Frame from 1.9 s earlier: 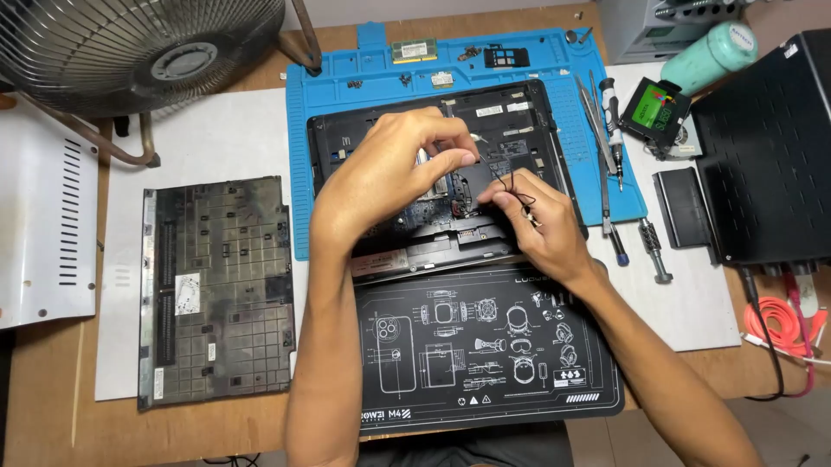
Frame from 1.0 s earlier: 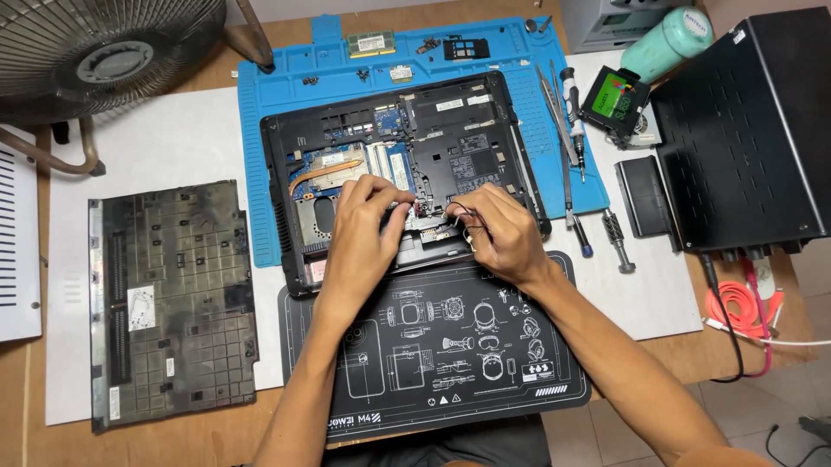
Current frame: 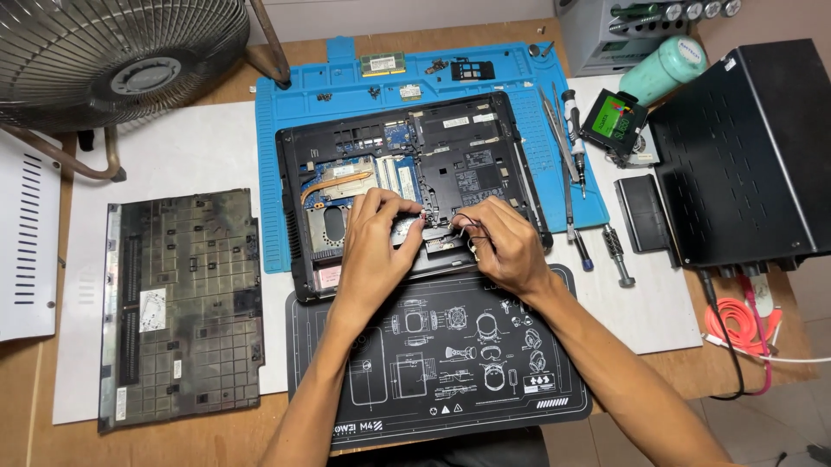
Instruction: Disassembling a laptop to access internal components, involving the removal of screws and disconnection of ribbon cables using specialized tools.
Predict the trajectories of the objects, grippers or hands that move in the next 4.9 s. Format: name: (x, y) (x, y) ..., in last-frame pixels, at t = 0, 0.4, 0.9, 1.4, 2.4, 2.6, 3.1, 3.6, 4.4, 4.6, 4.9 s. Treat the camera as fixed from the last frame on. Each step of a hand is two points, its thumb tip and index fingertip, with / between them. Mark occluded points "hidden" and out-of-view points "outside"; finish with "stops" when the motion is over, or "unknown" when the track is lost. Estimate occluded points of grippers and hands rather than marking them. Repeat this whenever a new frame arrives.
thin black antenna wires: (465, 222) (466, 223) (467, 224) (466, 225) (453, 225) (435, 174) stops
flat black pry tool: (567, 197) (567, 197) (567, 197) (567, 197) (567, 197) (565, 190) (558, 173) (548, 151) (446, 203) stops
right hand: (462, 220)/(457, 227) (462, 221)/(457, 227) (462, 221)/(457, 227) (463, 219)/(456, 228) (462, 224)/(448, 218) (531, 172)/(523, 158) (570, 198)/(581, 178) (550, 161)/(543, 147) (447, 209)/(440, 200) (450, 206)/(441, 204) (449, 209)/(441, 211)

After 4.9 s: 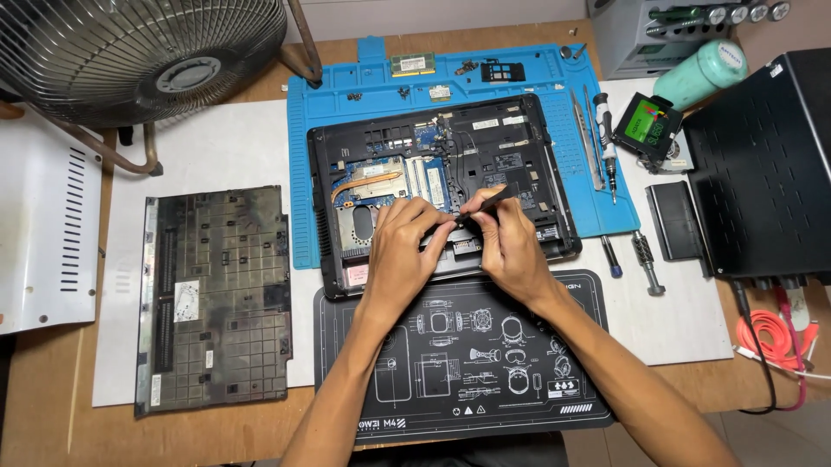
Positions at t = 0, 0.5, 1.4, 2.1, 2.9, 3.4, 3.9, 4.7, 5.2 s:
thin black antenna wires: (465, 169) (465, 169) (465, 169) (465, 169) (465, 169) (465, 169) (469, 186) stops
flat black pry tool: (483, 204) (479, 205) (489, 235) (595, 146) (562, 158) stops
left hand: (451, 225)/(453, 224) (451, 226)/(454, 227) (449, 225)/(454, 223) (452, 227)/(455, 224) (433, 228)/(452, 221) (439, 228)/(454, 224) (455, 229)/(455, 223) stops
right hand: (481, 211)/(472, 212) (470, 216)/(463, 220) (472, 231)/(467, 231) (591, 172)/(598, 147) (547, 175)/(546, 166) (516, 195)/(510, 193) (475, 213)/(476, 208) (469, 214)/(474, 210) (474, 219)/(476, 217)

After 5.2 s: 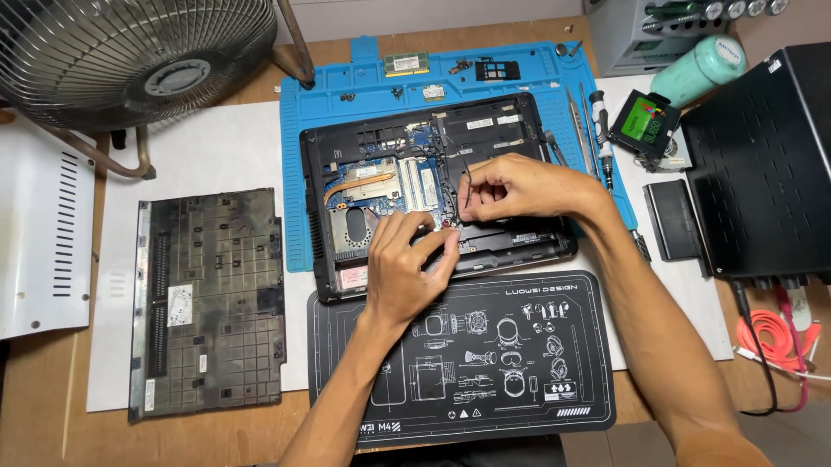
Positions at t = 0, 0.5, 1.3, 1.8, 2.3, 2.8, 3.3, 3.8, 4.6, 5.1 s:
thin black antenna wires: (466, 182) (452, 183) (448, 180) (451, 181) (446, 179) (456, 180) (453, 186) (480, 165) (472, 170) (468, 170)
right hand: (470, 220)/(472, 218) (462, 218)/(463, 213) (459, 221)/(465, 218) (465, 219)/(468, 214) (464, 214)/(467, 211) (465, 219)/(467, 217) (458, 206)/(458, 189) (456, 214)/(454, 209) (453, 214)/(459, 212) (463, 212)/(474, 211)

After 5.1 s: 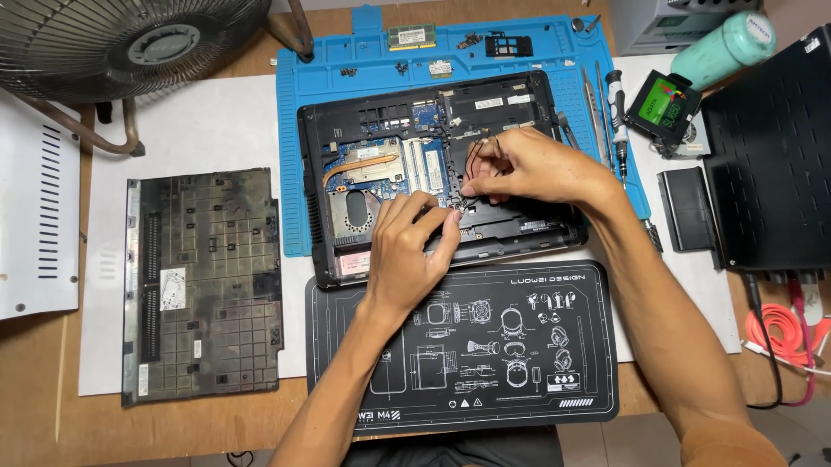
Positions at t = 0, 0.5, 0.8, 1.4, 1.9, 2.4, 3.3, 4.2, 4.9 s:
thin black antenna wires: (475, 152) (479, 146) (479, 149) (475, 145) (480, 143) (479, 144) (474, 161) (471, 193) (474, 150)
left hand: (455, 213)/(454, 225) (461, 218)/(464, 214) (463, 219)/(467, 210) (455, 215)/(463, 215) (458, 217)/(465, 214) (458, 218)/(466, 210) (451, 219)/(464, 215) stops
right hand: (469, 197)/(480, 196) (471, 193)/(478, 191) (479, 191)/(484, 189) (470, 191)/(480, 191) (479, 192)/(484, 192) (477, 192)/(484, 193) (481, 184)/(494, 190) (475, 196)/(470, 196) (464, 178)/(471, 180)

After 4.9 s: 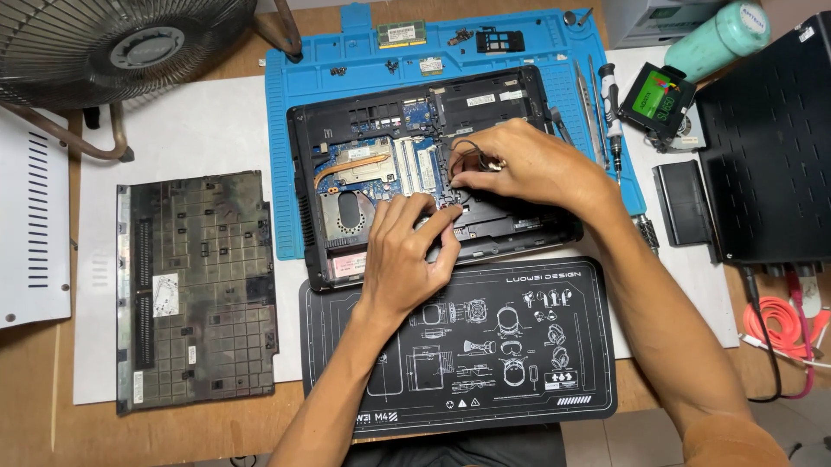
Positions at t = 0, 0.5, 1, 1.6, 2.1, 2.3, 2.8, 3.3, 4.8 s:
thin black antenna wires: (465, 148) (462, 162) (449, 160) (449, 157) (458, 154) (451, 160) (451, 156) (447, 148) (452, 158)
left hand: (446, 225)/(459, 217) (446, 222)/(457, 212) (445, 220)/(458, 212) (445, 221)/(458, 209) (445, 222)/(459, 209) (443, 223)/(459, 210) (444, 223)/(459, 210) (445, 223)/(457, 209) (444, 222)/(449, 201)
right hand: (456, 177)/(463, 179) (467, 194)/(478, 190) (467, 190)/(468, 193) (461, 185)/(463, 184) (462, 185)/(465, 180) (449, 158)/(458, 158) (448, 175)/(445, 168) (442, 168)/(442, 161) (571, 52)/(564, 27)

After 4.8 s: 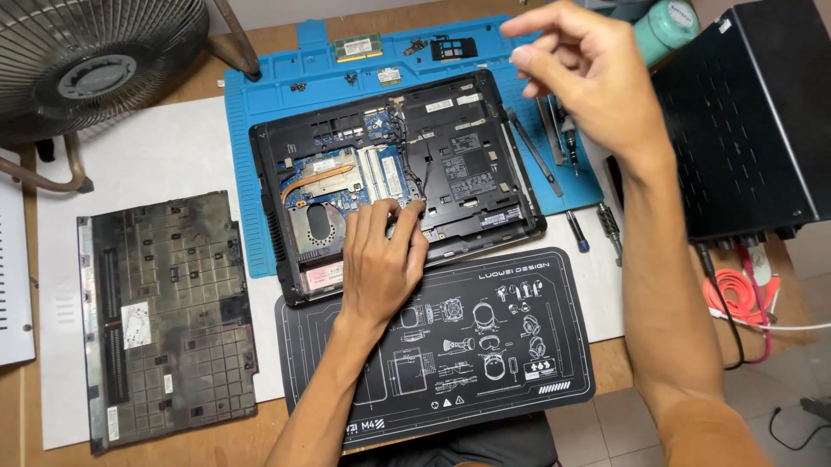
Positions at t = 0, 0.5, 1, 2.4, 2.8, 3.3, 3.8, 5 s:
gray metal precision screwdriver: (610, 230) (610, 230) (610, 230) (573, 151) (476, 88) (476, 67) (486, 63) (468, 62)
left hand: (414, 225)/(416, 204) (430, 234)/(437, 220) (433, 236)/(432, 214) (417, 227)/(423, 213) (417, 228)/(422, 214) (422, 223)/(404, 206) (409, 273)/(375, 222) (303, 113)/(287, 104)
right hand: (513, 54)/(504, 32) (592, 119)/(594, 114) (621, 116)/(617, 113) (553, 158)/(571, 146) (464, 111)/(462, 85) (454, 77)/(463, 80) (466, 76)/(474, 78) (460, 74)/(466, 75)

